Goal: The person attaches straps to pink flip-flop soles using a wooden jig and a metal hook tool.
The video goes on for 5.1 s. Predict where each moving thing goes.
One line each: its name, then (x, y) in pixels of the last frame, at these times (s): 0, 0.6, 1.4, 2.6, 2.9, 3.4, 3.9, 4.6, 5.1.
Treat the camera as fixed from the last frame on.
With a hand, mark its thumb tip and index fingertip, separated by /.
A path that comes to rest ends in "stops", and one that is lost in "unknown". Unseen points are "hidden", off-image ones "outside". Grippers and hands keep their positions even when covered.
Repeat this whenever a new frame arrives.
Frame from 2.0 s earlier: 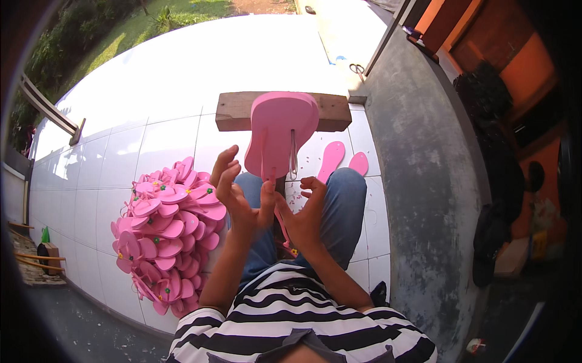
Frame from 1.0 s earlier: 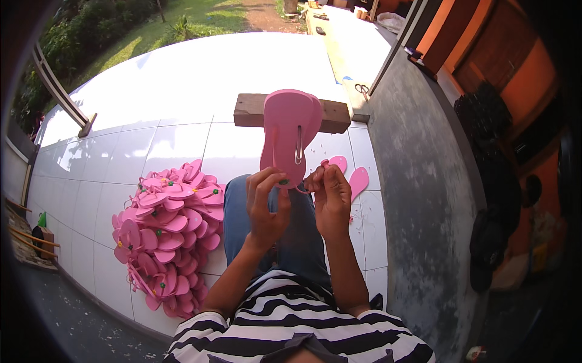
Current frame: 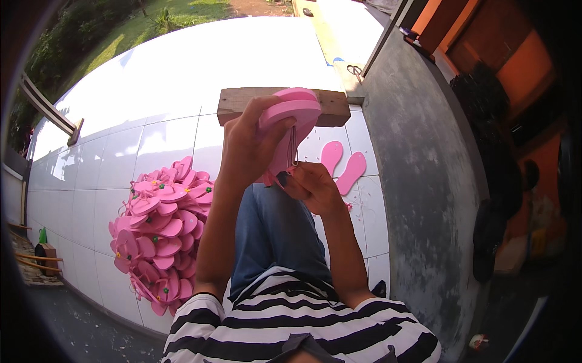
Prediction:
pink flip-flop with green flower: (285, 141) (286, 153) (289, 162) (290, 176) (296, 210) (279, 222) (267, 228) (362, 210) (363, 217)
left hand: (292, 121)/(280, 101) (283, 137)/(270, 120) (283, 139)/(271, 125) (298, 163)/(295, 144) (305, 207)/(299, 190) (279, 199)/(278, 191) (268, 198)/(266, 188) (271, 191)/(270, 187) (296, 243)/(296, 234)
right hand: (297, 167)/(290, 184) (310, 156)/(296, 172) (310, 167)/(304, 164) (308, 155)/(286, 143) (319, 191)/(292, 183) (287, 222)/(299, 221) (288, 245)/(292, 243) (368, 234)/(363, 231) (367, 243)/(367, 242)

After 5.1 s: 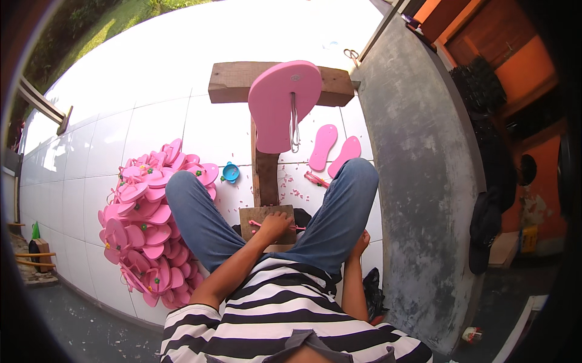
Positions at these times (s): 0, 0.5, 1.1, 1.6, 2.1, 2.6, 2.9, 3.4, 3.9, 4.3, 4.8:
pink flip-flop sole: (282, 104) (282, 104) (284, 106) (289, 106) (288, 130) (291, 148) (294, 158) (293, 151) (292, 153) (308, 251) (271, 209)
pink strap with yellow flower: (276, 226) (299, 206) (305, 150) (297, 146) (317, 165) (315, 198) (315, 196) (317, 193) (318, 189) (320, 283) (291, 252)
left hand: (288, 228)/(289, 219) (301, 199)/(301, 192) (271, 86)/(263, 74) (304, 81)/(297, 74) (297, 119)/(294, 108) (299, 120)/(293, 109) (300, 138)/(292, 122) (302, 130)/(310, 125) (299, 127)/(302, 127) (312, 232)/(310, 223) (279, 192)/(271, 178)
right hand: (361, 229)/(360, 228) (318, 181)/(309, 168) (308, 148)/(294, 156) (301, 143)/(292, 148) (293, 130)/(283, 96) (301, 121)/(288, 116) (298, 141)/(291, 122) (307, 143)/(292, 96) (296, 130)/(290, 110) (311, 233)/(304, 212) (279, 223)/(291, 224)

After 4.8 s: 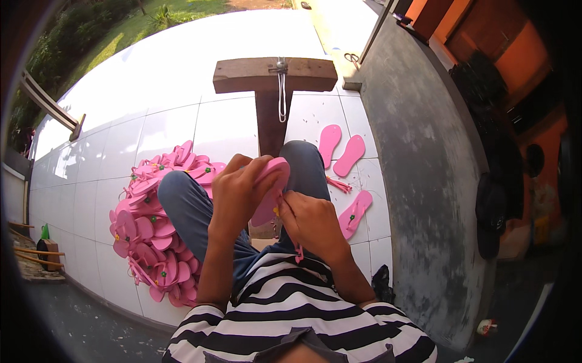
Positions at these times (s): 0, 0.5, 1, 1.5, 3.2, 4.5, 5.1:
pink flip-flop sole: (269, 191) (301, 167) (309, 158) (300, 152) (295, 96) stops
pink strap with yellow flower: (286, 227) (283, 193) hidden hidden (290, 172) (287, 172) (286, 159)
left hand: (275, 172)/(268, 158) (261, 189)/(255, 173) (293, 166)/(277, 144) (284, 156)/(266, 139) (286, 195)/(289, 184) (283, 175)/(288, 177) (264, 68)/(262, 56)
right hand: (277, 204)/(289, 206) (329, 165)/(313, 154) (296, 173)/(319, 150) (289, 162)/(309, 139) (288, 197)/(286, 190) (284, 177)/(280, 163) (292, 136)/(300, 128)

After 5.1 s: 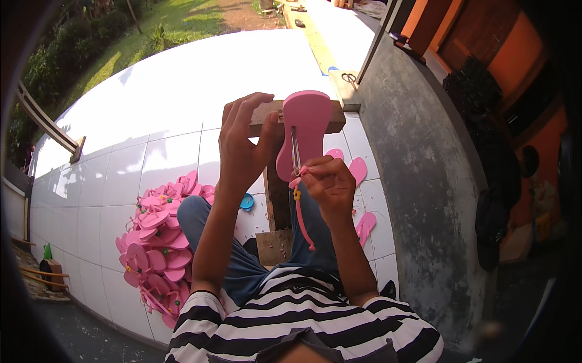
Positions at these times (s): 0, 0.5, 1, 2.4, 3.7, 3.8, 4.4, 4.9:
pink flip-flop sole: (303, 136) (303, 136) (306, 153) (317, 187) (288, 203) (286, 201) (288, 210) (291, 199)
pink strap with yellow flower: (299, 201) (309, 198) (298, 205) (297, 241) (286, 247) (297, 258) (302, 249) (292, 226)
left hand: (275, 114)/(271, 100) (290, 112)/(286, 105) (287, 152)/(288, 137) (325, 180)/(314, 174) (278, 173)/(273, 165) (274, 170)/(270, 166) (289, 205)/(279, 185) (309, 220)/(281, 203)
right hand: (303, 179)/(311, 172) (299, 173)/(301, 171) (319, 171)/(328, 156) (304, 191)/(305, 164) (287, 225)/(294, 223) (292, 237)/(299, 236) (300, 210)/(303, 193) (308, 202)/(313, 184)

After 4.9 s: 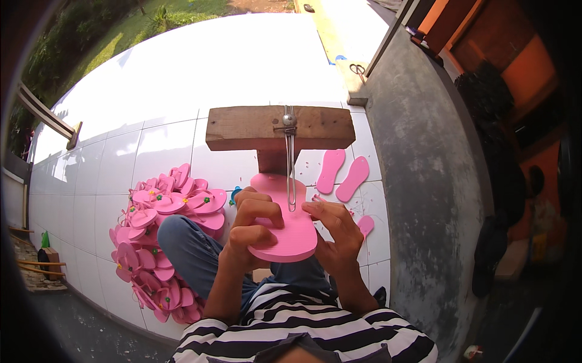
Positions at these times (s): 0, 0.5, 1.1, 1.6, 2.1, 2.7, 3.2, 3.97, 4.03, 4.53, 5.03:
pink flip-flop sole: (283, 220) (279, 212) (279, 148) (278, 148) (277, 152) (277, 152) (277, 152) (276, 151) (275, 150) (280, 173) (278, 185)
pink strap with yellow flower: (281, 254) (268, 227) (271, 220) (268, 224) (271, 206) (307, 204) (295, 214) (280, 200) (279, 199) (286, 217) (281, 260)
left hand: (300, 249)/(269, 236) (305, 222)/(259, 195) (281, 142)/(254, 99) (272, 143)/(254, 109) (277, 240)/(282, 221) (307, 216)/(308, 210) (256, 181)/(240, 161) (277, 123)/(272, 116) (276, 124)/(271, 115) (273, 162)/(270, 149) (271, 174)/(265, 170)
right hand: (302, 225)/(308, 209) (300, 225)/(315, 213) (307, 164)/(300, 164) (300, 207)/(290, 218) (272, 256)/(270, 245) (304, 219)/(313, 199) (314, 197)/(300, 211) (300, 184)/(290, 200) (301, 180)/(289, 194) (329, 170)/(311, 151) (308, 163)/(282, 165)

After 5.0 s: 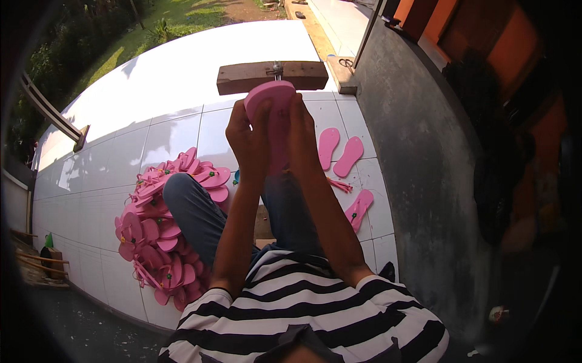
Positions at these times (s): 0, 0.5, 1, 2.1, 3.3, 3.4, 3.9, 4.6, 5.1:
pink flip-flop with green flower: (358, 211) (358, 211) (357, 208) (335, 179) (303, 184) (298, 186) (143, 204) (129, 247) (131, 235)
pink flip-flop sole: (274, 123) (268, 202) (248, 165) (298, 167) (299, 171) (288, 174) (135, 209) (123, 249) (125, 235)
pink strap with yellow flower: (279, 182) (278, 228) (251, 147) (300, 150) (303, 171) (291, 172) (126, 206) (116, 248) (120, 233)
pink flip-flop sole: (326, 148) (326, 148) (326, 148) (326, 148) (326, 148) (326, 148) (326, 148) (324, 152) (317, 160)
left hand: (267, 104)/(263, 108) (263, 180)/(261, 177) (226, 197)/(226, 189) (299, 201)/(293, 182) (292, 235)/(290, 207) (286, 238)/(284, 210) (148, 217)/(149, 213) (142, 255)/(129, 263) (167, 223)/(145, 222)
right hand: (296, 98)/(276, 106) (277, 206)/(284, 183) (345, 214)/(365, 212) (337, 228)/(369, 196) (285, 224)/(322, 189) (279, 229)/(314, 190) (293, 200)/(295, 185) (315, 174)/(321, 164) (316, 181)/(323, 173)

